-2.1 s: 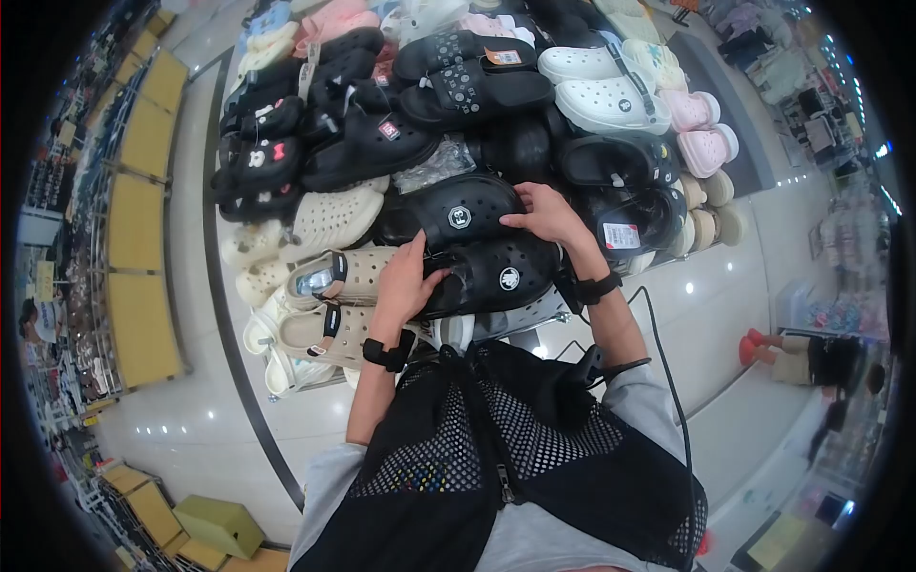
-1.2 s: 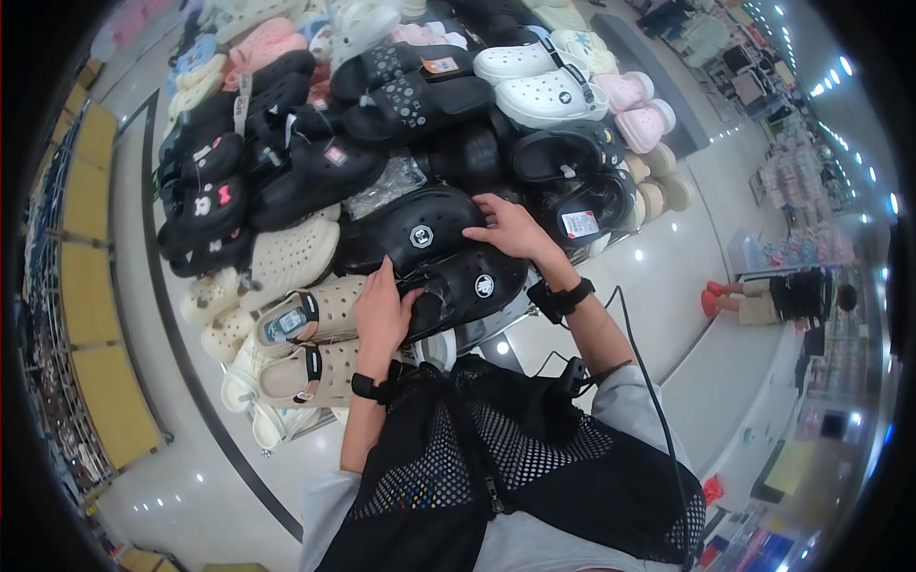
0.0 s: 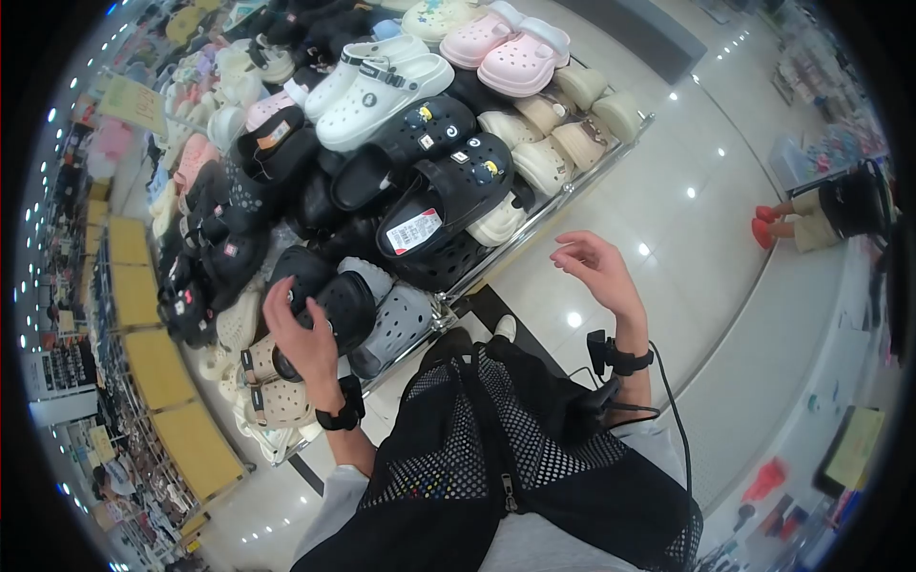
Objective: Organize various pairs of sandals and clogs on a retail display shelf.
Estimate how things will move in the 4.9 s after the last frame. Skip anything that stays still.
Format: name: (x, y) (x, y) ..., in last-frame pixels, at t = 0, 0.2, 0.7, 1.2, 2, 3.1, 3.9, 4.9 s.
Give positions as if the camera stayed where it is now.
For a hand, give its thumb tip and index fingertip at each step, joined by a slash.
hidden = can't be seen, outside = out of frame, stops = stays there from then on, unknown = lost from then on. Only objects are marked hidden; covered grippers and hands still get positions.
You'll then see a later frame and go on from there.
left hand: (310, 294)/(292, 271) (350, 262)/(335, 236) (409, 190)/(387, 159) (405, 198)/(393, 169) (396, 194)/(380, 161) (586, 141)/(579, 113) (611, 85)/(560, 83) (609, 105)/(580, 110)
right hand: (560, 255)/(557, 238) (554, 238)/(551, 221) (507, 142)/(511, 130) (492, 149)/(491, 134) (513, 147)/(510, 127) (677, 167)/(672, 159) (636, 96)/(627, 89) (662, 66)/(650, 65)

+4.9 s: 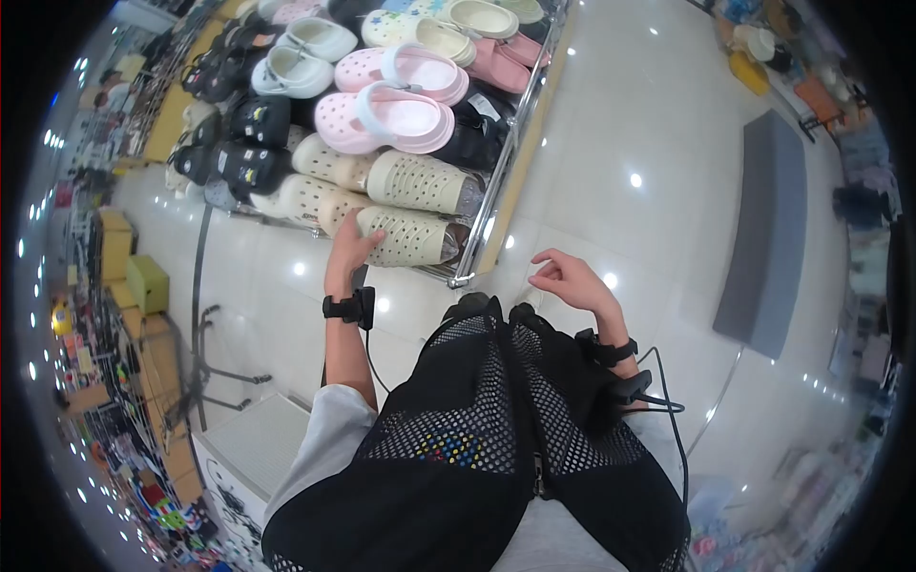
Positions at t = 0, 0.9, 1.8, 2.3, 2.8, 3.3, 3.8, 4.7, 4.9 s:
left hand: (385, 228)/(366, 205) (399, 186)/(375, 168) (336, 149)/(306, 162) (337, 108)/(326, 128) (341, 106)/(329, 122) (336, 110)/(316, 124) (375, 110)/(348, 116) (522, 6)/outside outside
right hand: (532, 278)/(534, 261) (571, 190)/(571, 180) (378, 37)/(367, 32) (357, 69)/(339, 62) (364, 75)/(356, 66) (389, 25)/(380, 27) (517, 37)/(505, 24) (591, 11)/(578, 7) outside

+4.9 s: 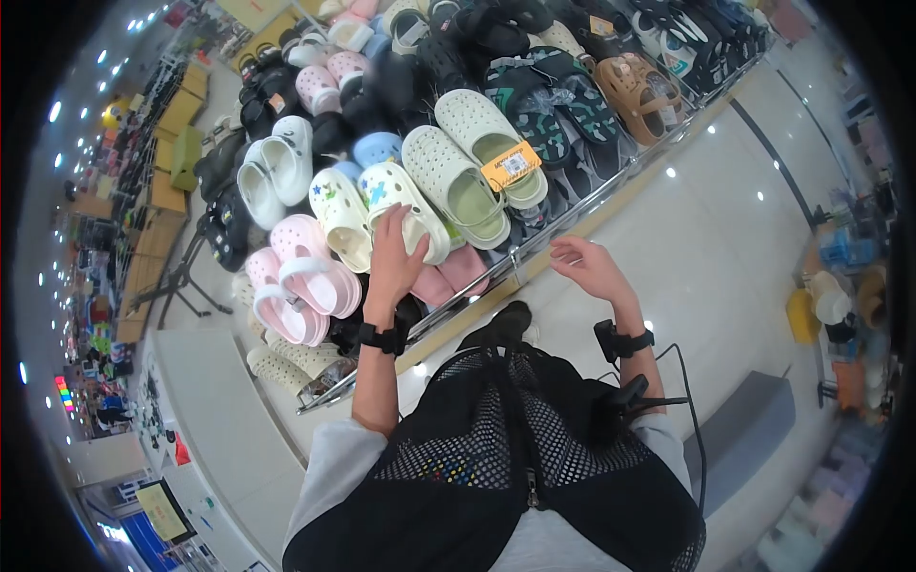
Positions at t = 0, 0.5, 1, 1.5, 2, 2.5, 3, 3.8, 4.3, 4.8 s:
left hand: (425, 233)/(408, 201) (431, 161)/(402, 131) (425, 147)/(410, 139) (433, 158)/(411, 144) (435, 159)/(413, 143) (429, 157)/(411, 143) (441, 131)/(419, 126) (656, 111)/(645, 90) (645, 91)/(638, 77) (641, 100)/(631, 82)
right hand: (555, 261)/(553, 240) (536, 143)/(529, 124) (451, 109)/(455, 88) (459, 126)/(453, 100) (456, 124)/(452, 102) (509, 83)/(509, 77) (667, 115)/(665, 116) (732, 140)/(728, 137) (742, 120)/(739, 119) (722, 74)/(718, 73)

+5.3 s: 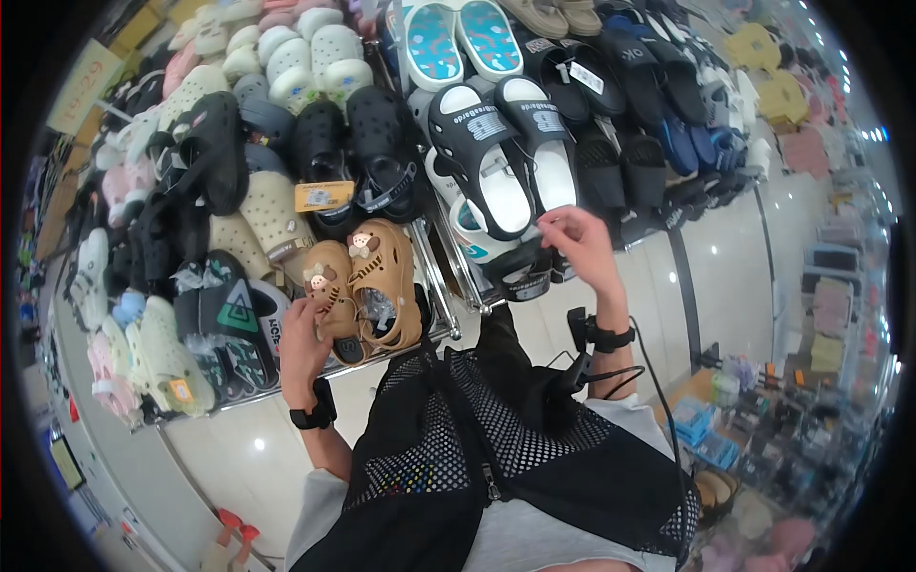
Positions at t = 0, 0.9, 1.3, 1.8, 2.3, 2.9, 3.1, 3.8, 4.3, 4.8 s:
pair of black slides with white lettering: (532, 266) (532, 266) (532, 266) (532, 266) (538, 256) (535, 248) (532, 244) (530, 252) stops
left hand: (330, 336)/(325, 307) (474, 120)/(423, 127) (473, 131)/(412, 125) (499, 193)/(443, 165) (527, 289)/(489, 244) (522, 268)/(487, 247) (520, 263)/(487, 247) (522, 293)/(473, 253) (605, 242)/(602, 222) (686, 229)/(692, 201)
right hand: (537, 228)/(535, 224) (534, 122)/(542, 107) (526, 129)/(545, 107) (599, 158)/(600, 133) (581, 259)/(582, 207) (571, 242)/(580, 210) (567, 239)/(579, 209) (608, 257)/(620, 213) (677, 261)/(685, 243) (702, 261)/(712, 245)

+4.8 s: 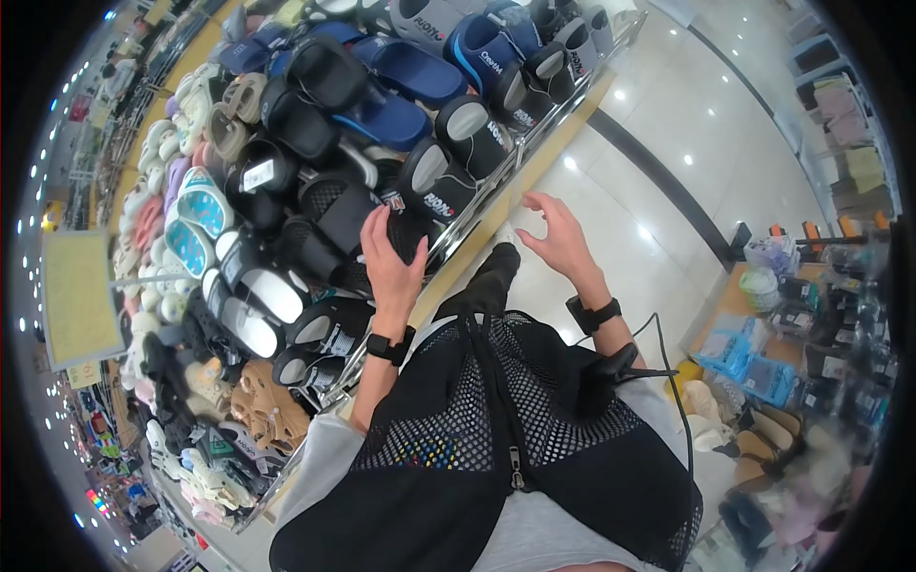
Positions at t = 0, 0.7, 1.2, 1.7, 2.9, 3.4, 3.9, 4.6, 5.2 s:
left hand: (418, 235)/(383, 208) (456, 187)/(410, 144) (450, 183)/(410, 151) (544, 99)/(502, 57) (582, 61)/(563, 26) (587, 45)/(570, 12) (573, 48)/(565, 20) outside (608, 3)/outside
right hand: (523, 228)/(528, 194) (477, 123)/(436, 95) (476, 116)/(444, 93) (560, 57)/(540, 25) (603, 27)/outside (610, 29)/(591, 4) (597, 32)/(584, 9) outside outside

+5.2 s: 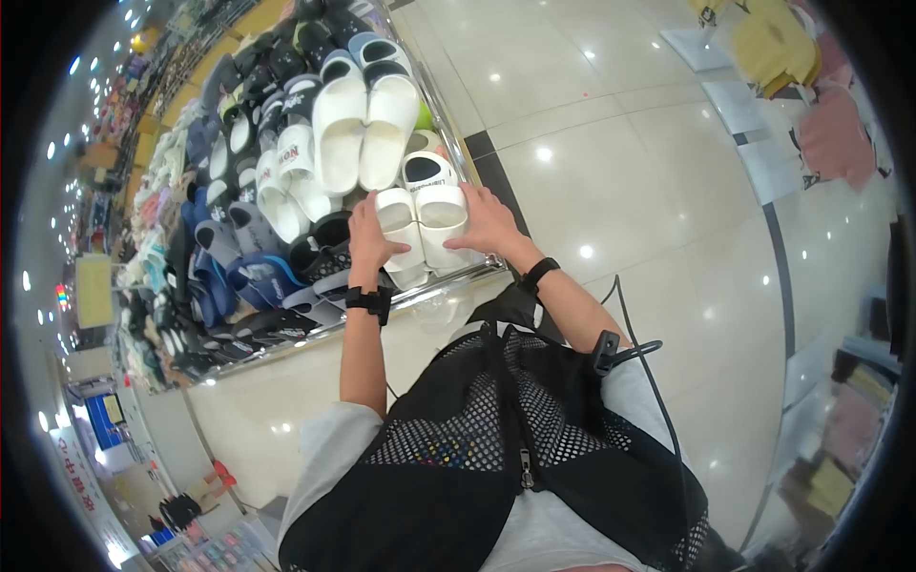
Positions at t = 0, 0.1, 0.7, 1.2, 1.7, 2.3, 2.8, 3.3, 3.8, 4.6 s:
pair of small white slides: (421, 229) (421, 225) (415, 215) (408, 207) (396, 200) stops
pair of large thick white slides: (365, 132) (365, 132) (365, 132) (365, 132) (365, 132) (353, 126) (354, 120) (348, 119) (362, 137) (360, 119)
left hand: (406, 247)/(373, 187) (405, 248)/(373, 188) (402, 240)/(371, 192) (396, 237)/(363, 192) (377, 227)/(357, 199) (373, 116)/(345, 140) (336, 123)/(336, 139) (345, 120)/(340, 136) (408, 135)/(421, 156) (387, 101)/(389, 135)
right hand: (451, 241)/(465, 182) (449, 242)/(462, 184) (459, 234)/(459, 192) (464, 214)/(451, 199) (398, 76)/(394, 74) (363, 91)/(334, 78) (367, 88)/(332, 80) (333, 94)/(291, 101) (342, 112)/(312, 143) (340, 77)/(306, 106)

